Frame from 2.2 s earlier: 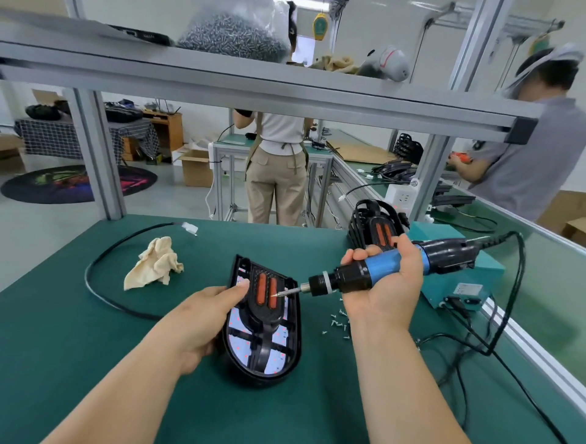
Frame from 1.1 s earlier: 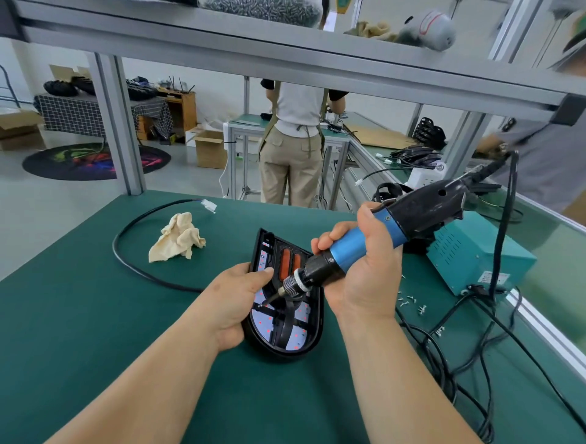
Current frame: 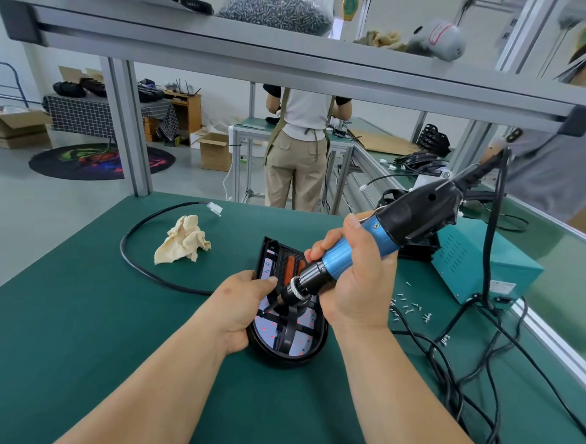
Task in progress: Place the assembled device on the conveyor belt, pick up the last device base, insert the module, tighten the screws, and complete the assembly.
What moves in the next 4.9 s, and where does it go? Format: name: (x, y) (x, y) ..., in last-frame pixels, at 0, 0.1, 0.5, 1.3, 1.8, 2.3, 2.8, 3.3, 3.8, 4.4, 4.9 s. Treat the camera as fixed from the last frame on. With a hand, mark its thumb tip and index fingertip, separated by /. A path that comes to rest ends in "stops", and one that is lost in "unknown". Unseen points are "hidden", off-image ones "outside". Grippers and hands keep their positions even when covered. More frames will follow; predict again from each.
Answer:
black device with orange strips and cable: (288, 304) (289, 304) (290, 305) (292, 307) (308, 321) stops
blue and black electric screwdriver: (346, 255) (346, 254) (348, 257) (362, 264) (391, 268) (446, 277) (444, 279) (445, 280) (451, 277) (441, 273) (444, 268)
left hand: (275, 284)/(286, 287) (276, 284)/(285, 288) (276, 286)/(284, 291) (274, 288)/(285, 293) (277, 255)/(250, 225) (350, 296)/(359, 290) (347, 295)/(356, 286) (347, 294)/(351, 296) (349, 258)/(356, 261) (334, 273)/(343, 255) (331, 273)/(337, 258)
right hand: (342, 219)/(348, 229) (342, 220)/(347, 230) (343, 223)/(349, 227) (362, 233)/(363, 242) (394, 238)/(389, 251) (454, 252)/(438, 251) (451, 254)/(438, 252) (453, 257)/(441, 252) (465, 255)/(449, 251) (458, 249)/(442, 250) (460, 242)/(446, 245)

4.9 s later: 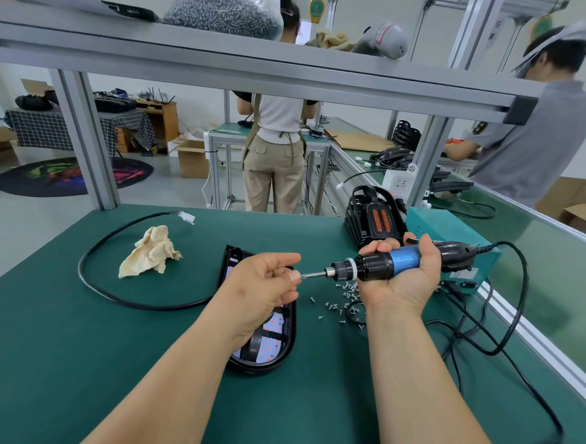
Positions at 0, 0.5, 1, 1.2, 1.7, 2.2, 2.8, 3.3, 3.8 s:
black device with orange strips and cable: (270, 324) (270, 324) (270, 324) (270, 324) (255, 311) stops
blue and black electric screwdriver: (405, 259) (403, 253) (400, 252) (377, 251) (351, 253) (342, 251) (353, 263) stops
small silver screw: (300, 276) (297, 279) (293, 288) (286, 315) (279, 327) (277, 329) hidden hidden hidden
left hand: (297, 273)/(302, 257) (291, 274)/(299, 263) (280, 255)/(286, 245) (257, 261)/(223, 227) (262, 305)/(221, 247) (263, 301)/(224, 243) stops
right hand: (417, 232)/(406, 236) (415, 225)/(407, 229) (407, 221)/(403, 232) (377, 220)/(374, 223) (346, 224)/(346, 225) (332, 221)/(334, 221) (349, 232)/(353, 235) (352, 236)/(357, 241) (352, 235)/(357, 244)

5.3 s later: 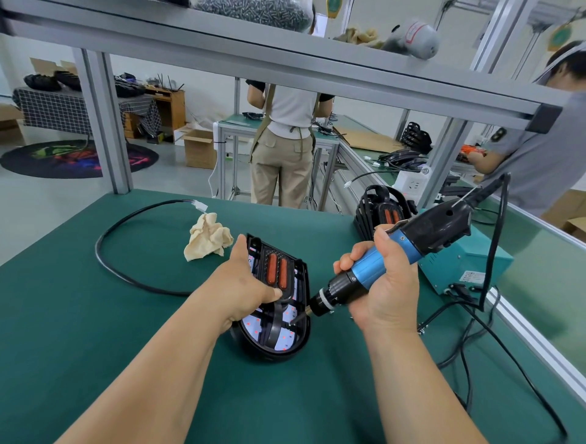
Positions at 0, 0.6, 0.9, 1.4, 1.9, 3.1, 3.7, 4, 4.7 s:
blue and black electric screwdriver: (372, 265) (372, 265) (372, 266) (372, 265) (372, 265) (439, 283) (449, 288) (447, 287) (454, 291)
left hand: (276, 292)/(241, 234) (276, 292)/(239, 232) (276, 292)/(241, 234) (277, 292)/(239, 232) (276, 293)/(241, 235) (319, 308)/(318, 300) (325, 308)/(334, 304) (324, 310)/(334, 307) (327, 290)/(338, 290)
right hand: (370, 232)/(374, 236) (369, 233)/(374, 239) (369, 231)/(375, 240) (370, 232)/(374, 236) (371, 232)/(376, 239) (454, 251)/(444, 264) (467, 257)/(454, 269) (465, 257)/(452, 268) (472, 262)/(461, 275)

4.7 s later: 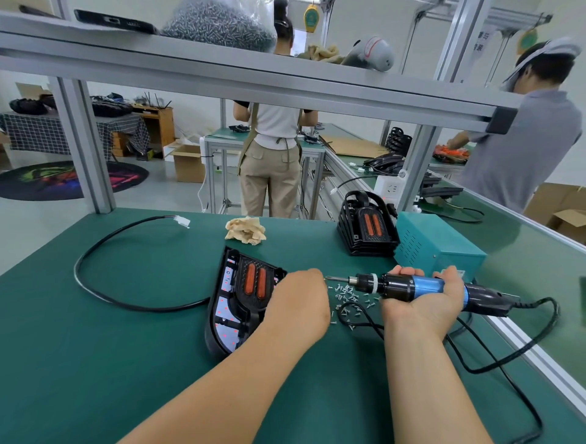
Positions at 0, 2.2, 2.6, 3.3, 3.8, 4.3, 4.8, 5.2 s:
blue and black electric screwdriver: (428, 289) (409, 275) (336, 226) (299, 216) (297, 217) (291, 215) (287, 215) (293, 217)
small silver screw: (325, 278) (301, 280) (241, 258) (232, 260) (230, 260) hidden hidden hidden
left hand: (306, 297)/(316, 296) (250, 295)/(229, 249) (252, 294)/(222, 250) stops
right hand: (442, 260)/(432, 274) (428, 242)/(411, 252) (340, 197)/(342, 206) (297, 187)/(308, 191) (295, 185)/(306, 189) (290, 183)/(302, 186) (286, 183)/(299, 187) (293, 186)/(303, 192)

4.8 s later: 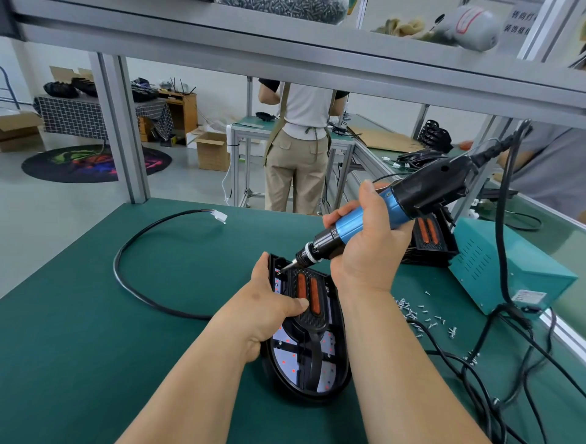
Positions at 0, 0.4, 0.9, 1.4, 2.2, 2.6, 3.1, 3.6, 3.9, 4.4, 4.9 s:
blue and black electric screwdriver: (355, 222) (361, 225) (362, 226) (365, 227) (365, 228) (365, 229) (365, 231) (364, 229) (363, 228) (355, 224) (357, 227)
left hand: (304, 305)/(265, 254) (304, 305)/(267, 252) (305, 305)/(268, 253) (305, 306)/(272, 253) (301, 310)/(284, 264) (303, 309)/(285, 262) (302, 308)/(284, 262) (302, 308)/(279, 257) (303, 308)/(283, 259) (303, 306)/(269, 254) (309, 306)/(280, 254)
right hand: (360, 186)/(370, 189) (366, 188)/(375, 195) (366, 190)/(374, 198) (369, 193)/(378, 203) (370, 195)/(378, 206) (370, 196)/(379, 205) (371, 197)/(377, 205) (369, 195)/(376, 203) (369, 193)/(376, 204) (362, 189)/(370, 199) (363, 191)/(372, 198)

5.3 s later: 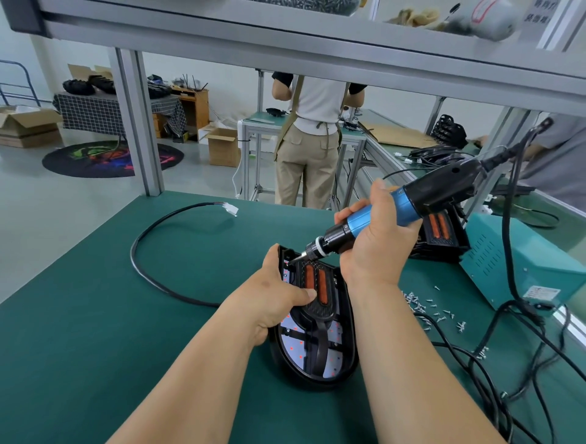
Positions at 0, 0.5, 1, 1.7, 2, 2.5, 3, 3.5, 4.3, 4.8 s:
black device with orange strips and cable: (316, 317) (314, 318) (314, 318) (312, 318) (312, 318) (295, 308) (287, 306) (294, 306) (287, 291) (298, 294)
blue and black electric screwdriver: (365, 217) (369, 221) (370, 221) (381, 235) (382, 236) (403, 235) (349, 267) (356, 267) (378, 280) (378, 280)
left hand: (314, 296)/(282, 244) (311, 298)/(285, 247) (311, 299)/(295, 257) (310, 299)/(297, 256) (310, 298)/(294, 253) (297, 290)/(266, 250) (283, 293)/(286, 289) (293, 274)/(287, 280) (190, 289)/(180, 273) (232, 273)/(237, 285)
right hand: (370, 184)/(380, 193) (374, 188)/(383, 199) (376, 188)/(383, 200) (387, 206)/(390, 215) (388, 207)/(392, 218) (408, 208)/(391, 225) (336, 260)/(336, 262) (350, 279)/(357, 272) (235, 314)/(293, 254) (255, 311)/(315, 257)

